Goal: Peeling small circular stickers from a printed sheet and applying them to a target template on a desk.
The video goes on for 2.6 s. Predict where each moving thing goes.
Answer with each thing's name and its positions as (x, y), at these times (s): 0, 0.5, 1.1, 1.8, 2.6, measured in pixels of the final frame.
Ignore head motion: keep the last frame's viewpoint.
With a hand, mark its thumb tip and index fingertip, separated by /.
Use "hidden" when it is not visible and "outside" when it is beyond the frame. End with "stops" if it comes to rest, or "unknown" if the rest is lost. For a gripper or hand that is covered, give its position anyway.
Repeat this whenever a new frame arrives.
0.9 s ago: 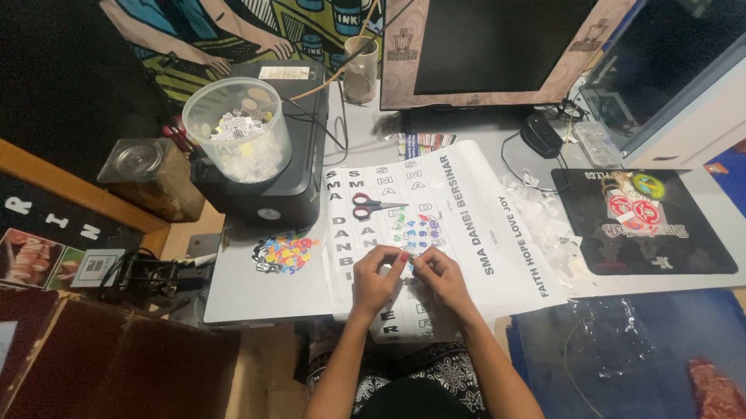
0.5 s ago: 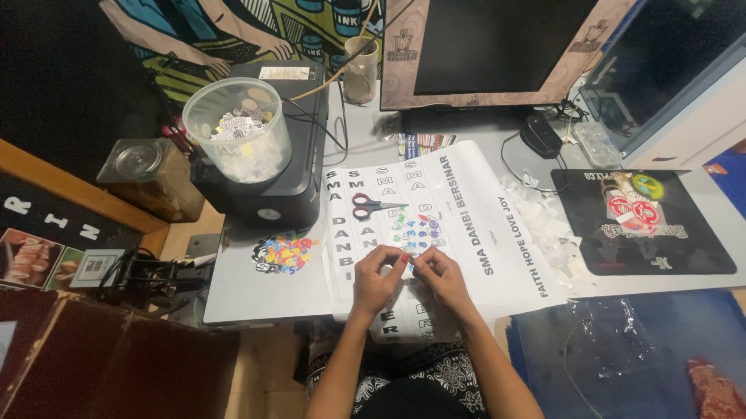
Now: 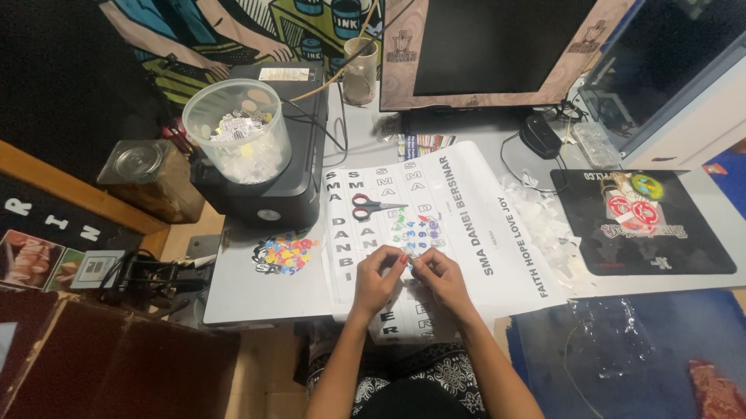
small sticker: (409, 258) (408, 261) (411, 259) (388, 249) (397, 249)
small dark hand tool: hidden hidden hidden (449, 244) (434, 249)
right hand: (412, 261)/(412, 270) (410, 266)/(411, 273) (416, 262)/(414, 272) (440, 241)/(430, 243) (413, 254)/(411, 259)

